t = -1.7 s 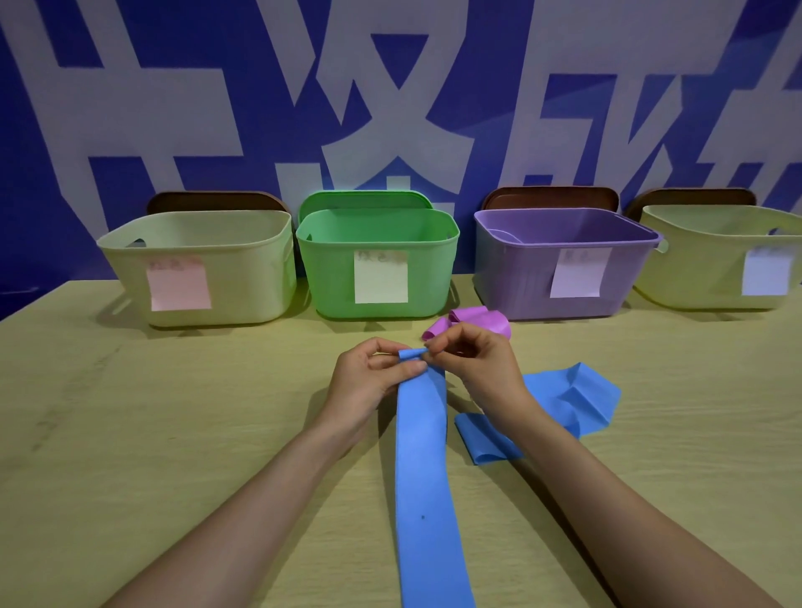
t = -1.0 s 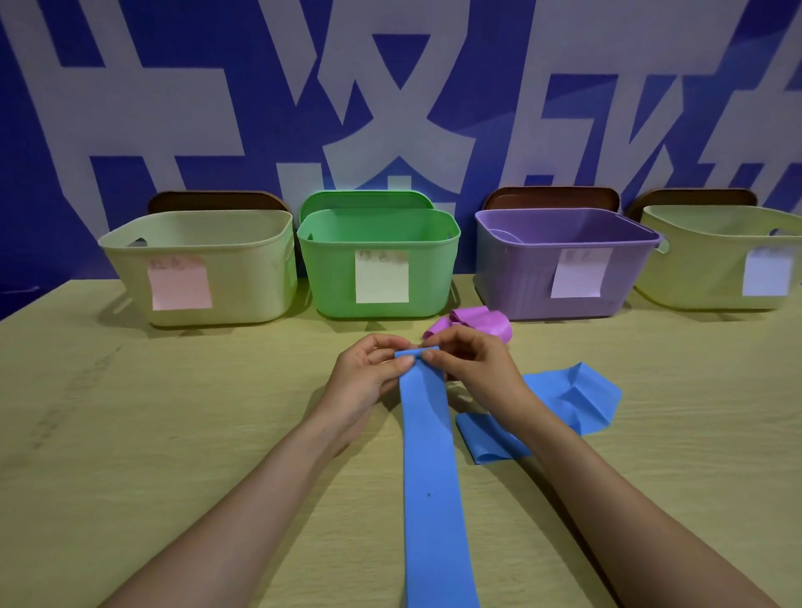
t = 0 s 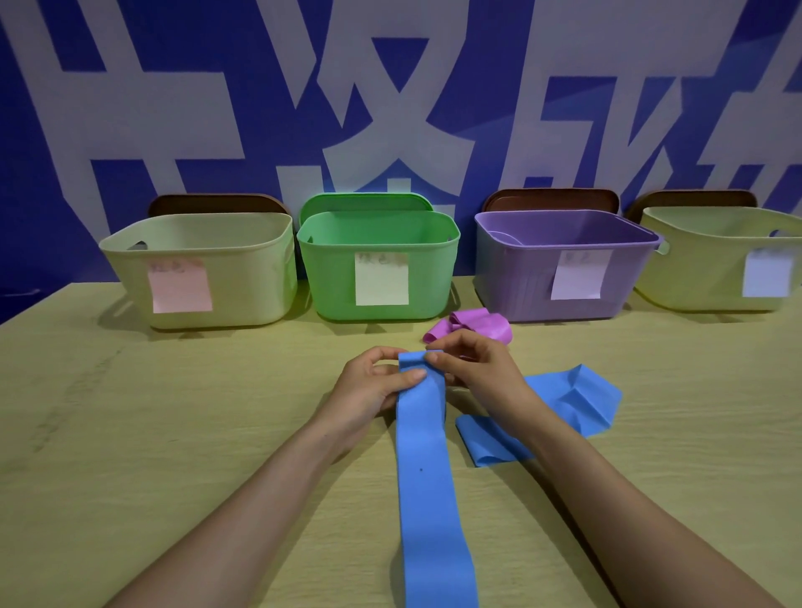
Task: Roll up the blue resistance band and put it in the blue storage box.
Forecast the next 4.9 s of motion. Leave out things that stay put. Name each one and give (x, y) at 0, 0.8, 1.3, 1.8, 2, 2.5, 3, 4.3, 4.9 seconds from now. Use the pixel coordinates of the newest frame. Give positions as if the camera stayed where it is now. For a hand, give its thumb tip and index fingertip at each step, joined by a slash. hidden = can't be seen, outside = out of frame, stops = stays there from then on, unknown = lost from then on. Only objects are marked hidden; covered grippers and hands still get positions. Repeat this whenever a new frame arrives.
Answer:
blue resistance band: (425, 471) (424, 458) (420, 451) (425, 447) (422, 434) (418, 423) (420, 411) (418, 385) (423, 372)

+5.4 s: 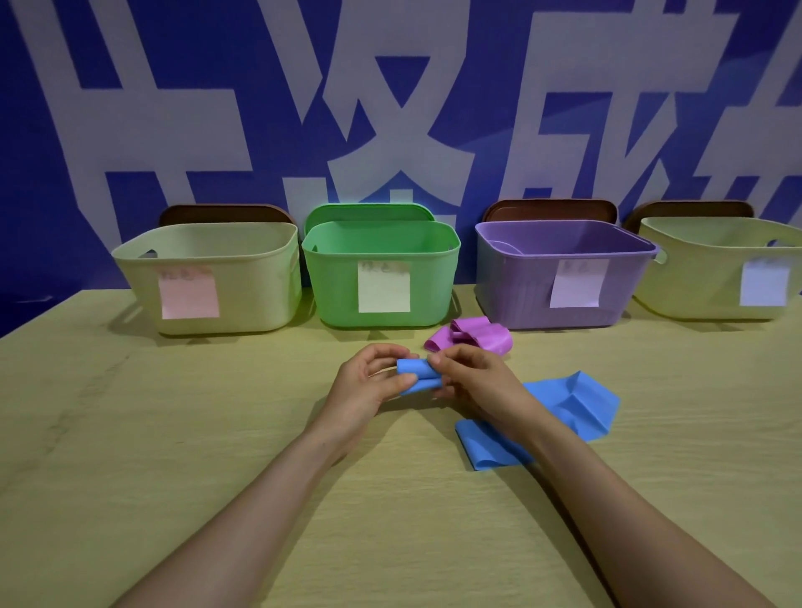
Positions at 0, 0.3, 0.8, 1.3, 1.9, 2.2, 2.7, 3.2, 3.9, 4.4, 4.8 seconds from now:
blue resistance band: (419, 375) (437, 353) (550, 182) (718, 68) (723, 173) (690, 246) (668, 270) (672, 264) (778, 138) hidden hidden
blue resistance band: (555, 414) (555, 414) (555, 414) (555, 414) (555, 414) (555, 414) (555, 414) (555, 414) (555, 414) (555, 414) (522, 443)
left hand: (416, 376)/(410, 354) (424, 346)/(428, 336) (532, 205)/(537, 203) (678, 111)/(666, 124) (702, 196)/(705, 199) (678, 228)/(664, 238) (671, 250)/(672, 251) (676, 246)/(680, 249) (665, 118)/(680, 118) (489, 264)/(495, 253) (525, 409)/(504, 386)
right hand: (431, 356)/(427, 364) (445, 344)/(440, 327) (548, 187)/(545, 187) (687, 84)/(693, 95) (709, 186)/(721, 179) (682, 255)/(698, 247) (655, 277)/(653, 285) (655, 272)/(657, 276) (716, 86)/(706, 94) (512, 252)/(510, 252) (529, 397)/(520, 378)

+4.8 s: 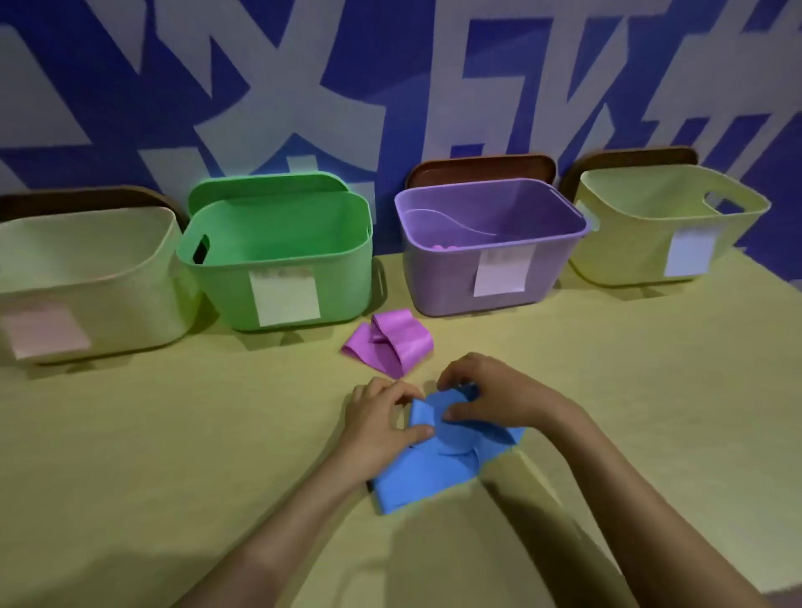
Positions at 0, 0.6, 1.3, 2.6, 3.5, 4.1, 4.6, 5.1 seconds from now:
blue resistance band: (441, 445) (447, 402) (408, 347) (374, 505) (386, 483) stops
left hand: (439, 426)/(422, 395) (409, 415)/(395, 412) (259, 298)/(244, 305) (348, 399)/(342, 399) (347, 369)/(361, 377) (348, 380)/(355, 380) (356, 382)/(362, 374) (350, 380)/(352, 374)
right hand: (444, 412)/(439, 385) (459, 409)/(481, 432) (491, 379)/(469, 361) (361, 402)/(360, 396) (369, 372)/(358, 374) (356, 380)/(351, 380) stops

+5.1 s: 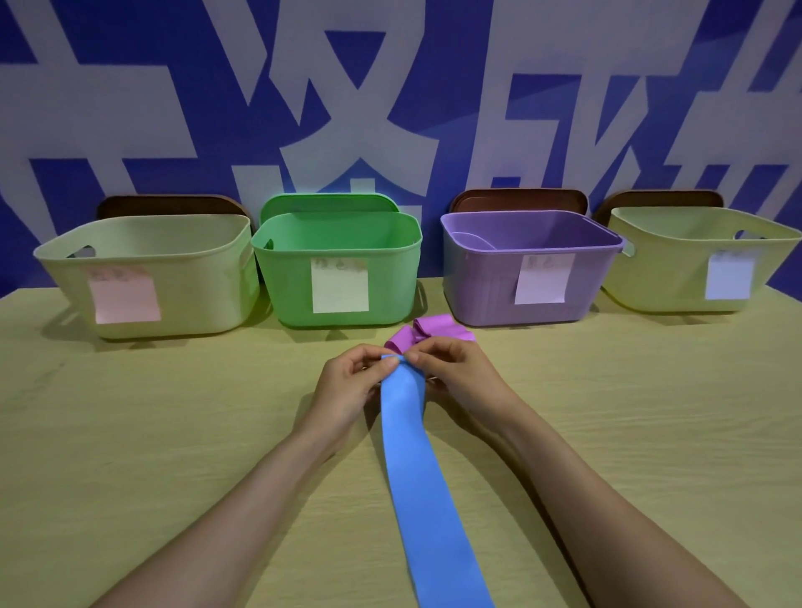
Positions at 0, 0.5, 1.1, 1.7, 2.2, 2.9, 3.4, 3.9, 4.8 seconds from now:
blue resistance band: (421, 489) (428, 488) (423, 485) (418, 481) (415, 480) (416, 479) (410, 476) (409, 468) (406, 443)
right hand: (405, 356)/(403, 359) (408, 373)/(408, 359) (403, 359)/(399, 365) (405, 377)/(403, 361) (401, 372)/(400, 358) (412, 373)/(406, 360) (400, 360)/(397, 363) (405, 374)/(402, 361) (407, 373)/(406, 360)

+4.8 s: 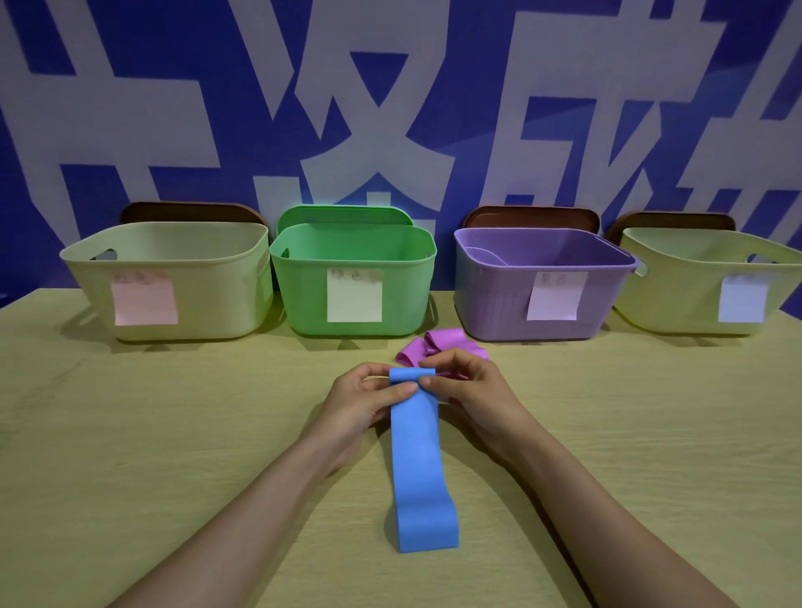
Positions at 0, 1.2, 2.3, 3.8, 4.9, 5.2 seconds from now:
blue resistance band: (417, 455) (410, 422) (414, 406) (416, 381) (548, 271) (591, 223)
left hand: (416, 384)/(406, 371) (403, 375)/(399, 366) (404, 376)/(396, 368) (406, 380)/(403, 362) (536, 286)/(539, 272) (573, 243)/(569, 232)
right hand: (420, 384)/(419, 371) (419, 392)/(422, 372) (420, 392)/(416, 373) (425, 366)/(421, 367) (548, 272)/(542, 267) (588, 223)/(591, 217)

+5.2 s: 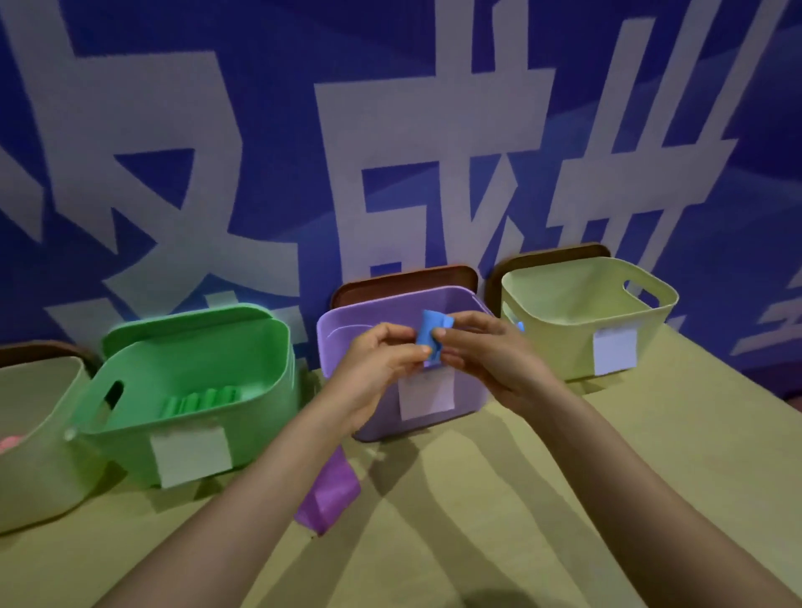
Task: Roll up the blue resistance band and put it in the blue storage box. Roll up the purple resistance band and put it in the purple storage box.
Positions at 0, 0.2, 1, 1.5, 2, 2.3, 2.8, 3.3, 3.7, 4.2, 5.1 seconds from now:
blue resistance band: (432, 337) (469, 282) (572, 257) (554, 307) (550, 317) (555, 312) (555, 318) (555, 318) hidden hidden hidden
purple resistance band: (331, 494) (331, 494) (331, 494) (331, 494) (331, 494) (331, 494) (331, 494) (331, 494) (312, 483) (328, 489) outside
left hand: (425, 350)/(420, 336) (464, 302)/(457, 291) (571, 274)/(563, 273) (534, 313)/(542, 310) (534, 313)/(541, 311) (534, 313)/(543, 309) (532, 252)/(535, 251) (297, 330)/(302, 320) (263, 467)/(267, 452) (310, 500)/(314, 481) outside
right hand: (434, 331)/(436, 322) (470, 282)/(468, 278) (569, 261)/(576, 260) (546, 314)/(560, 308) (546, 325)/(550, 328) (549, 321)/(565, 315) (554, 207)/(548, 217) (337, 320)/(333, 317) (300, 449)/(307, 428) (326, 470)/(313, 464) outside

